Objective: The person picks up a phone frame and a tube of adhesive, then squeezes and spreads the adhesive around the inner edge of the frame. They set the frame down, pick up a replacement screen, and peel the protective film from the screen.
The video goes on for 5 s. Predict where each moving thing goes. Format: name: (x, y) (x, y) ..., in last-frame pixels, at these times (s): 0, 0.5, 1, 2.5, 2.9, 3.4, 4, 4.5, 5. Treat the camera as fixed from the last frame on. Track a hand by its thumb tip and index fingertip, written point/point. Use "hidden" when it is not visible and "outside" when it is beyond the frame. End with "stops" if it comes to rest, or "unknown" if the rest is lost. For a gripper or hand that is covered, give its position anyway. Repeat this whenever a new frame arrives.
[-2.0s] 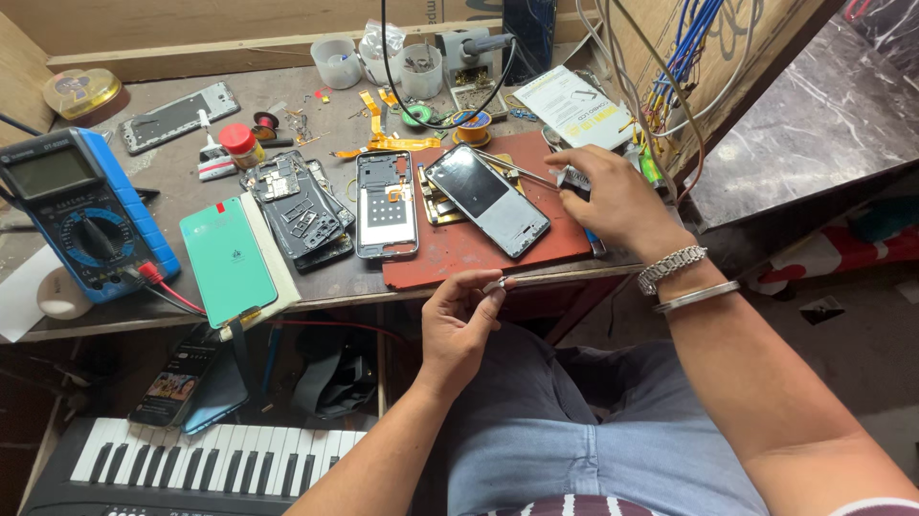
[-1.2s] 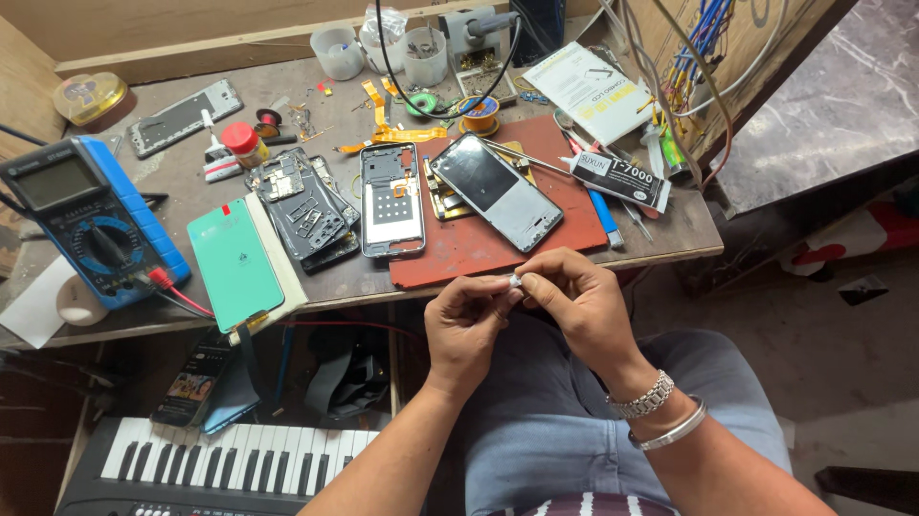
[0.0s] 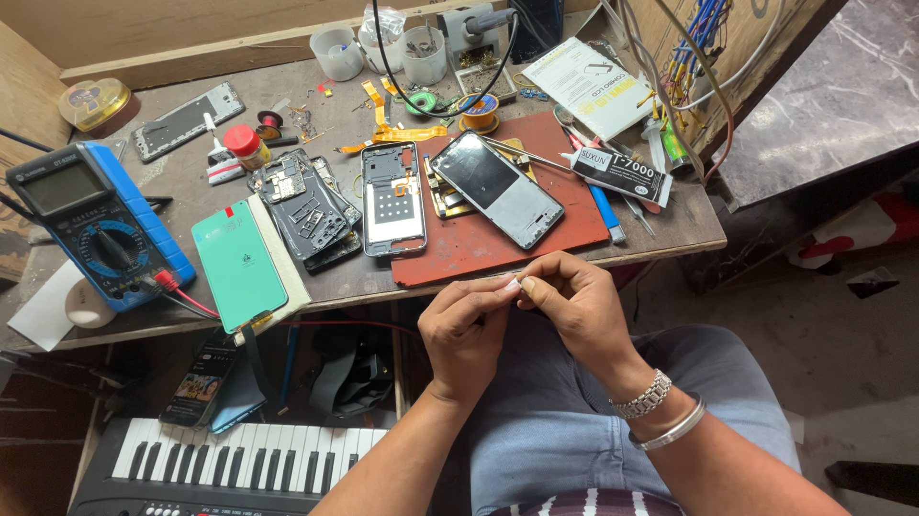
small white glue cap with pin: (511, 287) (519, 288) (526, 290) (518, 287) (521, 288) (531, 293) (535, 300) (522, 292) (523, 294)
left hand: (510, 294)/(513, 287) (513, 297)/(519, 288) (525, 302)/(524, 291) (518, 301)/(512, 291) (520, 303)/(516, 292) (534, 307)/(527, 292) (536, 311)/(532, 304) (521, 299)/(517, 293) (516, 299)/(517, 298)
right hand: (527, 282)/(522, 278) (530, 285)/(529, 284) (534, 283)/(541, 281) (537, 292)/(533, 285) (537, 291)/(531, 284) (540, 290)/(540, 281) (542, 294)/(541, 288) (543, 288)/(537, 273) (535, 295)/(533, 280)

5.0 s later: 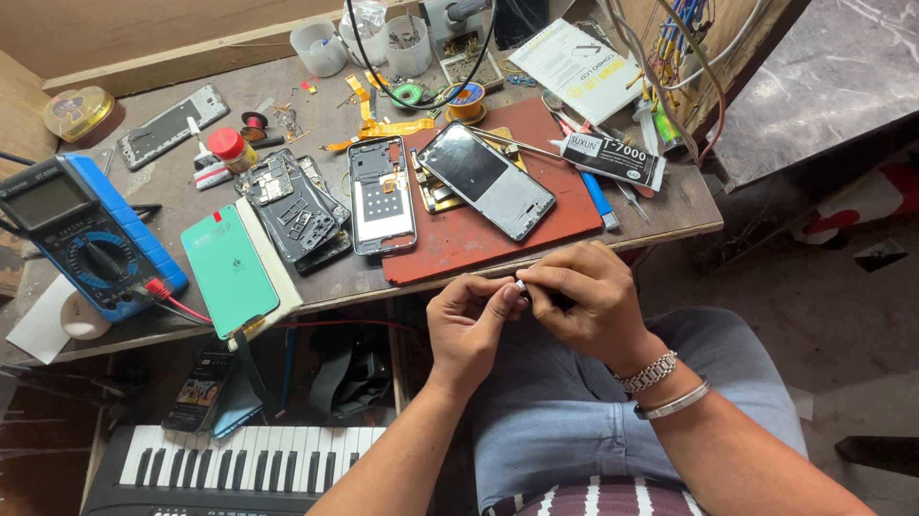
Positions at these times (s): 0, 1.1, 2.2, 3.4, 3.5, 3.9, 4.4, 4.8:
left hand: (512, 291)/(513, 290) (507, 284)/(510, 284) (530, 296)/(520, 289) (528, 294)/(523, 281) (527, 296)/(522, 287) (520, 292)/(515, 282) (510, 288)/(509, 283) (526, 297)/(519, 290)
right hand: (530, 286)/(526, 272) (541, 277)/(532, 266) (539, 285)/(538, 283) (542, 280)/(538, 274) (542, 282)/(537, 276) (561, 267)/(557, 272) (537, 291)/(536, 271) (538, 282)/(538, 276)

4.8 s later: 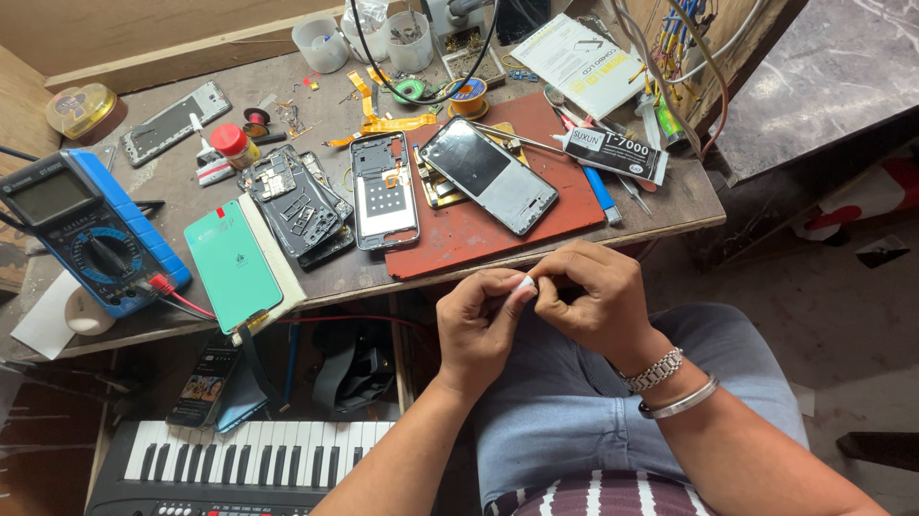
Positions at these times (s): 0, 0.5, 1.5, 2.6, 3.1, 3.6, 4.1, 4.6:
small white glue cap with pin: (524, 284) (527, 284) (511, 270) (511, 278) (523, 279) stops
left hand: (529, 292)/(522, 285) (530, 289)/(519, 287) (511, 283)/(502, 269) (513, 283)/(508, 283) (524, 290)/(515, 283) stops
right hand: (540, 277)/(541, 271) (546, 276)/(542, 274) (538, 272)/(536, 256) (543, 272)/(557, 278) (539, 275)/(555, 265) (558, 265)/(578, 261) (541, 276)/(559, 267) (545, 270)/(567, 258)

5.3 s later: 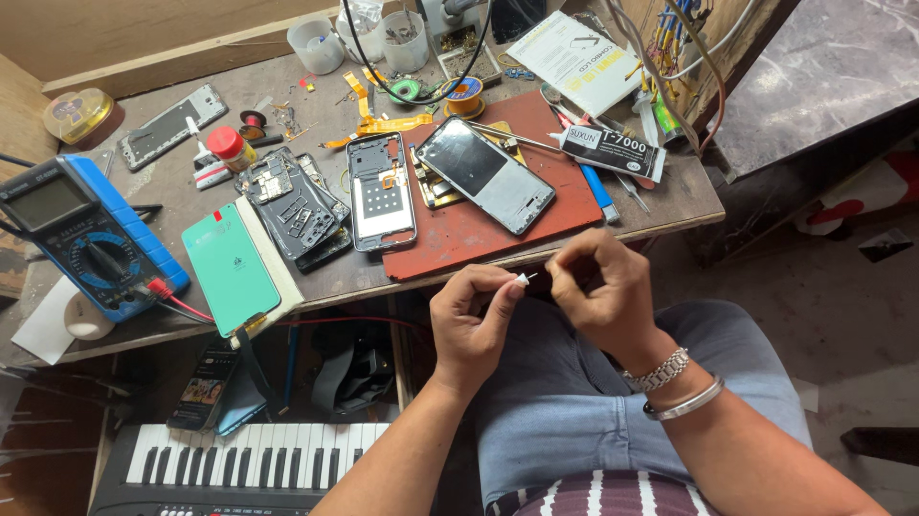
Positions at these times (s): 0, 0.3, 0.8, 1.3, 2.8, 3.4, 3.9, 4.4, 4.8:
black and white T-7000 adhesive tube: (613, 149) (613, 149) (614, 152) (636, 146) (634, 150) (632, 149) (649, 148) (685, 130) (645, 166)
small white glue cap with pin: (520, 281) (511, 284) (518, 270) (473, 247) (444, 211) stops
black and grey phone frame: (487, 176) (487, 176) (487, 176) (487, 176) (486, 179) (474, 174) (493, 173) (498, 248) (502, 329)
left hand: (516, 286)/(511, 287) (501, 276)/(507, 294) (523, 279)/(512, 275) (475, 258)/(468, 265) (409, 172)/(487, 114) (406, 177)/(463, 87) (449, 206)/(478, 89) (427, 227)/(407, 117) (449, 274)/(475, 225)
right hand: (552, 265)/(566, 258) (598, 192)/(615, 177) (595, 168)/(608, 131) (636, 155)/(643, 134) (638, 158)/(643, 133) (636, 160)/(641, 135) (675, 137)/(655, 127) (689, 134)/(690, 107) (641, 199)/(642, 158)

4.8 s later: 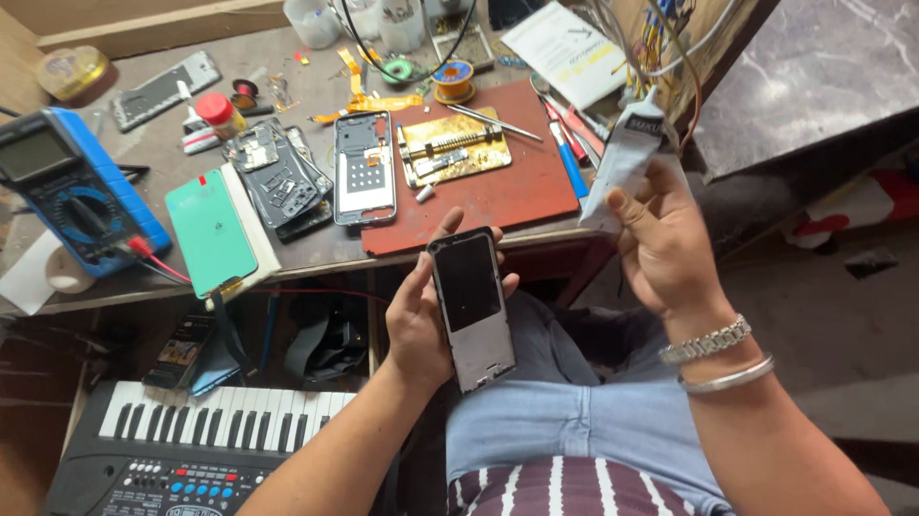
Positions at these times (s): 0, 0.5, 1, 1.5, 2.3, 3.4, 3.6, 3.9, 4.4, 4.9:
black and white T-7000 adhesive tube: (623, 161) (563, 225) (574, 243) (572, 256) (592, 232) (506, 302) (508, 300) (505, 304) stops
left hand: (424, 253)/(456, 207) (411, 260)/(450, 216) (408, 260)/(444, 212) (413, 267)/(446, 214) (404, 258)/(442, 214) (402, 246)/(457, 229) stops
right hand: (617, 193)/(623, 153) (547, 270)/(541, 236) (554, 278)/(546, 250) (556, 279)/(550, 264) (589, 244)/(571, 242) (510, 314)/(514, 287) (511, 308)/(513, 287) (506, 312)/(511, 294) (503, 316)/(508, 301) (508, 314)/(508, 303)

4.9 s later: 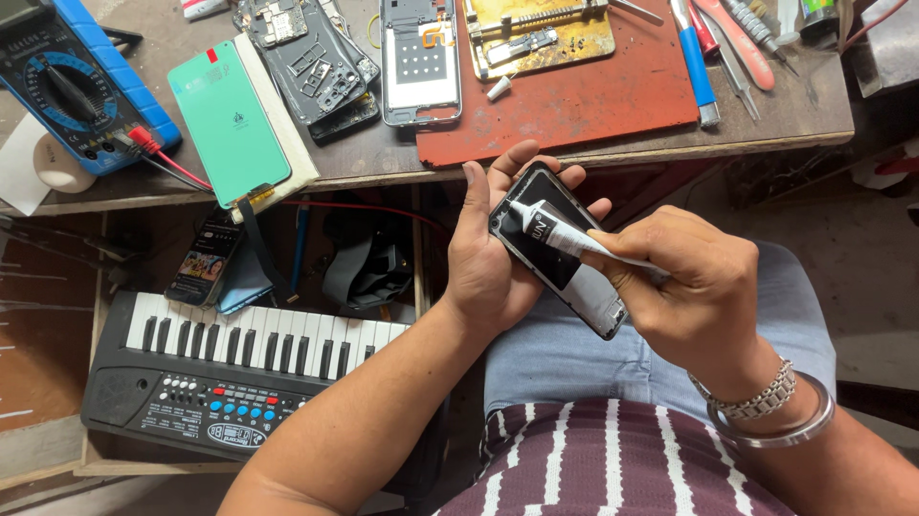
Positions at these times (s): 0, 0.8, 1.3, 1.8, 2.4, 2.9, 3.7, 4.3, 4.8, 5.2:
black and white T-7000 adhesive tube: (586, 244) (577, 252) (579, 249) (579, 250) (576, 253) (581, 254) (578, 261) stops
left hand: (458, 164)/(534, 148) (444, 165)/(535, 149) (430, 175)/(536, 149) (419, 187)/(536, 144) (410, 193)/(536, 144) stops
right hand: (590, 252)/(595, 240) (591, 259)/(593, 247) (594, 261)/(594, 246) (593, 262)/(592, 247) (592, 265)/(592, 250) (594, 265)/(594, 250) (597, 273)/(591, 258) stops

